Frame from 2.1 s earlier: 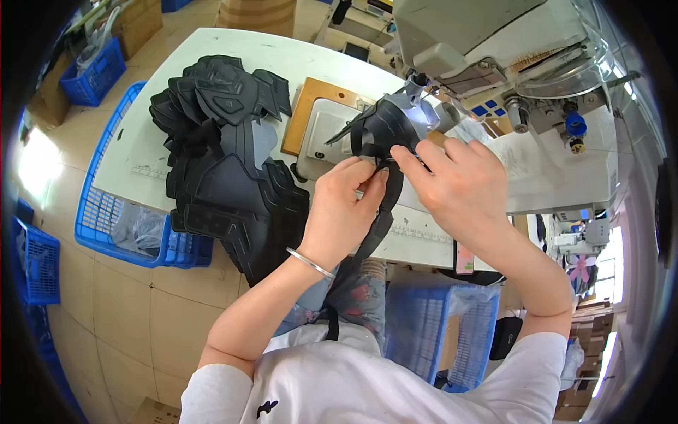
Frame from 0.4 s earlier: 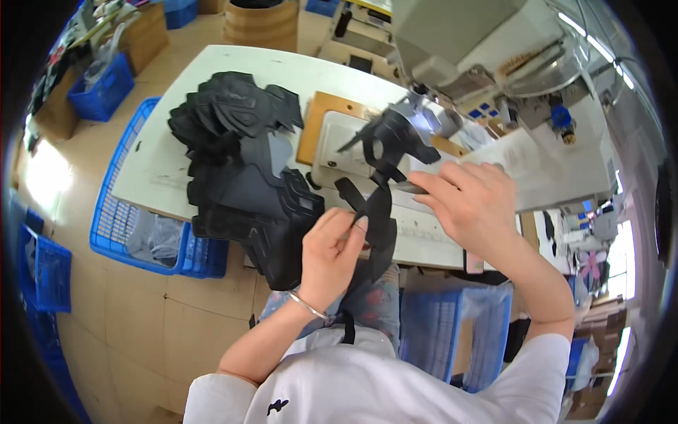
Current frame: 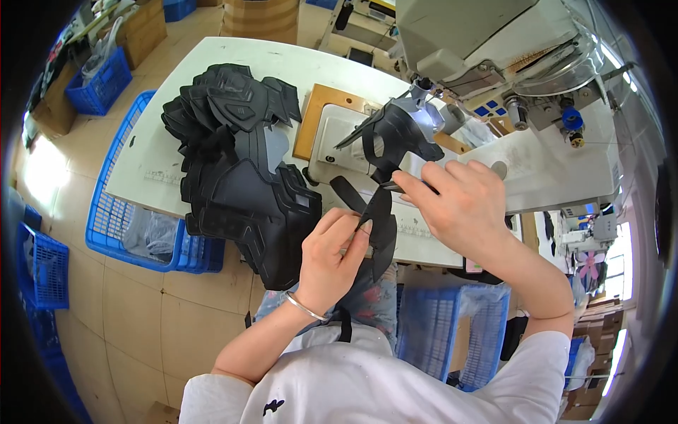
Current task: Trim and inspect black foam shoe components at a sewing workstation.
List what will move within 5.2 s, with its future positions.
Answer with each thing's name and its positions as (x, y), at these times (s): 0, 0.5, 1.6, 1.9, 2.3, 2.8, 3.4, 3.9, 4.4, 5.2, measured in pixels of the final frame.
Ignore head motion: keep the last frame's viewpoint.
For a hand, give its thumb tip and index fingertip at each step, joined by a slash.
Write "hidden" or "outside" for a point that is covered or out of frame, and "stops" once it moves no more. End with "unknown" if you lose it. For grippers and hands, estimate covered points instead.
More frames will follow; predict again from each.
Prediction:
blue-handled thread snips: (394, 188) (422, 192) (397, 199) (387, 198) (404, 211) (396, 203) (405, 223) (420, 229) (457, 161) (444, 178)
small black shoe panel with strap: (378, 223) (371, 235) (376, 238) (377, 240) (370, 241) (374, 240) (366, 272) (422, 267) (420, 187) (423, 181)
black shoe upper with gray patch: (394, 131) (394, 131) (394, 131) (394, 131) (394, 131) (394, 131) (394, 131) (394, 131) (385, 133) (365, 148)
left hand: (366, 227)/(359, 230) (356, 248)/(351, 247) (362, 253)/(358, 249) (368, 254)/(364, 251) (356, 258)/(352, 256) (358, 259)/(355, 257) (349, 292)/(342, 290) (422, 261)/(422, 253) (358, 113)/(369, 120) (360, 182)/(356, 164)
right hand: (416, 195)/(405, 178) (428, 201)/(426, 185) (427, 204)/(408, 189) (421, 203)/(403, 189) (424, 220)/(417, 202) (420, 207)/(407, 190) (427, 229)/(420, 217) (403, 277)/(432, 228) (440, 173)/(441, 155) (435, 173)/(442, 159)

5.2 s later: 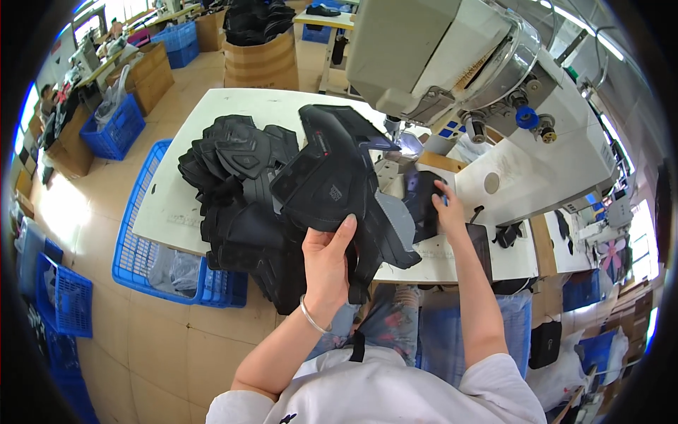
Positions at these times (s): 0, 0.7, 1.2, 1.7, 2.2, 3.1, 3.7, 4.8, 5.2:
blue-handled thread snips: (444, 199) (439, 195) (433, 221) (418, 234) (435, 185) (439, 182) (425, 212) (417, 172) (411, 179)
black shoe upper with gray patch: (341, 189) (353, 212) (328, 220) (353, 259) (374, 211) (376, 191) (381, 160) (373, 152) (373, 151)
left hand: (350, 216)/(345, 200) (293, 221)/(323, 207) (313, 246)/(316, 224) (312, 275)/(325, 255) (341, 185)/(345, 181) (351, 160)/(353, 161) (419, 180)/(390, 185) (395, 174)/(389, 179) (392, 175)/(389, 177)
right hand: (434, 196)/(439, 181) (414, 206)/(421, 202) (437, 193)/(401, 194) (387, 242)/(375, 223) (406, 186)/(412, 202) (413, 175)/(420, 194) (395, 203)/(407, 183) (424, 188)/(428, 168) (413, 185)/(409, 177)

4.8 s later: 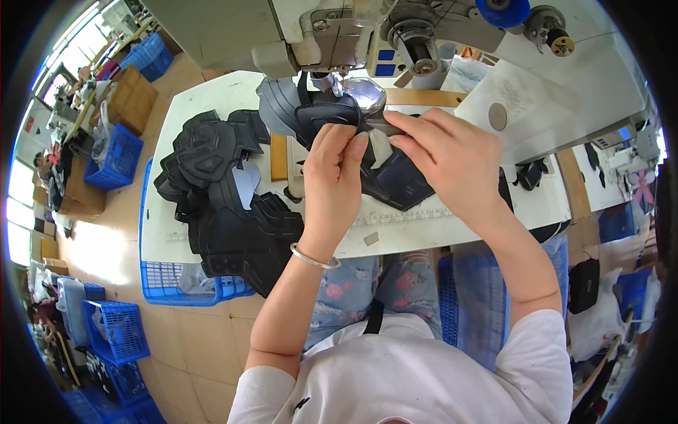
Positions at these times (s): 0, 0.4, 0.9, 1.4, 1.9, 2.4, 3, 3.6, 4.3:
blue-handled thread snips: (386, 127) (383, 136) (378, 135) (377, 134) (378, 135) (405, 141) (406, 126) (387, 126) (393, 123)
right hand: (400, 146)/(399, 119) (386, 145)/(383, 132) (384, 147)/(382, 135) (381, 141)/(378, 134) (380, 147)/(380, 137) (375, 133)/(383, 121) (384, 128)/(395, 102) (407, 141)/(395, 118) (403, 136)/(397, 114)

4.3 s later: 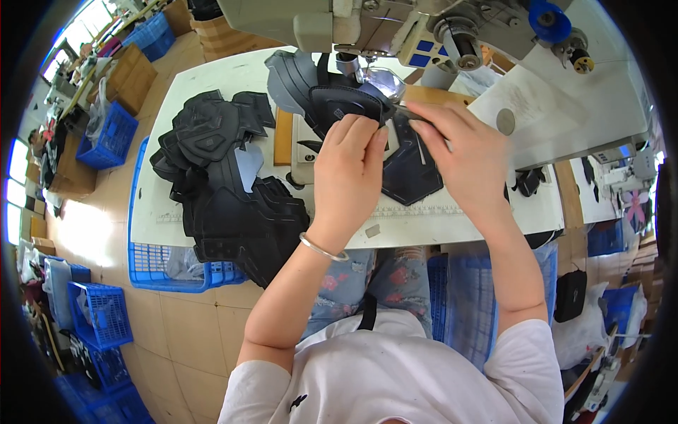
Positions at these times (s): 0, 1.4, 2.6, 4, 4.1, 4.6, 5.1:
blue-handled thread snips: (411, 116) (385, 103) (387, 99) (375, 106) (380, 105) (383, 121) (393, 149)
black shoe upper with gray patch: (339, 102) (337, 106) (331, 129) (328, 153) (333, 153) (334, 154) (359, 129)
left hand: (383, 134)/(377, 136) (371, 142)/(368, 143) (315, 156)/(328, 160) (286, 176)/(302, 178) (284, 182)/(301, 185) (297, 184)/(307, 192) (354, 101)/(361, 135)
right hand: (418, 129)/(416, 106) (400, 118)/(407, 99) (389, 109)/(395, 92) (375, 119)/(383, 103) (381, 116)/(389, 99) (358, 133)/(366, 102) (369, 150)/(356, 124)

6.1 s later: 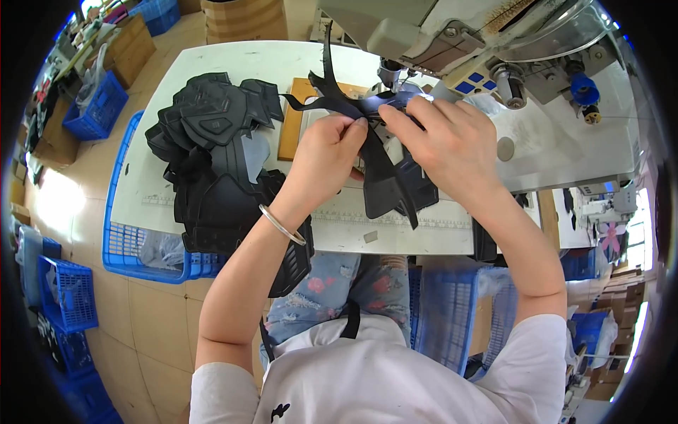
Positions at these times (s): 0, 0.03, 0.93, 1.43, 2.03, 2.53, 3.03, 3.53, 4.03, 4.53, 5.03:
blue-handled thread snips: (379, 121) (379, 121) (375, 122) (375, 128) (366, 131) (397, 193) (408, 196) (411, 184) (425, 179) (387, 161) (379, 163)
black shoe upper with gray patch: (370, 138) (369, 138) (367, 141) (358, 147) (358, 147) (308, 178) (377, 168) (385, 156) (380, 146) (380, 136) (380, 135)
left hand: (364, 119)/(360, 147) (365, 119)/(360, 147) (363, 126)/(355, 151) (341, 149)/(338, 167) (342, 161)/(337, 169) (310, 200)/(318, 194) (349, 224)/(342, 229) (358, 200)/(357, 205) (343, 183)/(343, 192) (355, 188)/(353, 190) (354, 196)/(349, 199)
right hand: (409, 125)/(396, 113) (409, 125)/(397, 113) (407, 124)/(403, 121) (397, 142)/(390, 122) (394, 142)/(388, 126) (361, 243)/(373, 145) (375, 190)/(365, 204) (382, 178)/(370, 187) (418, 193)/(406, 180) (399, 179)/(405, 148) (398, 174)/(408, 163)

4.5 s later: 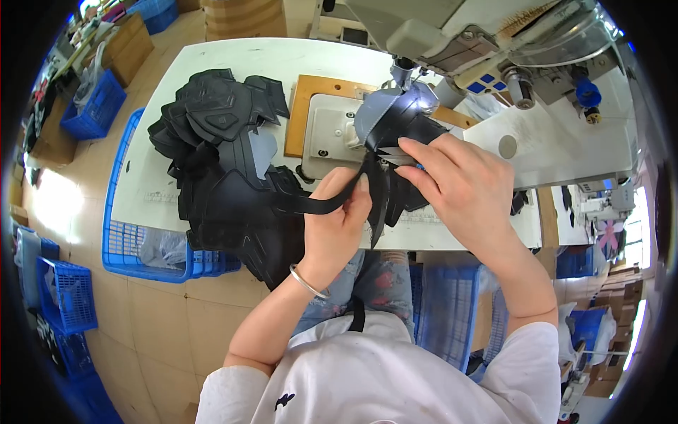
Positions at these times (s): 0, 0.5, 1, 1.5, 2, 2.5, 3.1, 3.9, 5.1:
blue-handled thread snips: (396, 157) (388, 160) (388, 162) (401, 173) (381, 173) (379, 178) (371, 174) (360, 173) (365, 183)
black shoe upper with gray patch: (388, 132) (388, 132) (386, 137) (386, 148) (383, 149) (379, 153) (379, 152) (376, 148) (371, 162)
left hand: (363, 184)/(361, 186) (362, 192)/(357, 195) (354, 201)/(348, 203) (338, 217)/(332, 219) (353, 220)/(348, 221) (318, 233)/(310, 208) (335, 229)/(334, 227) (329, 240)/(333, 227) (282, 248)/(295, 238)
right hand: (407, 175)/(414, 145) (406, 170)/(417, 159) (405, 180)/(408, 158) (411, 186)/(428, 179) (405, 184)/(416, 184) (398, 195)/(406, 178) (390, 187)/(401, 176) (389, 186)/(389, 170) (386, 194)/(387, 174)

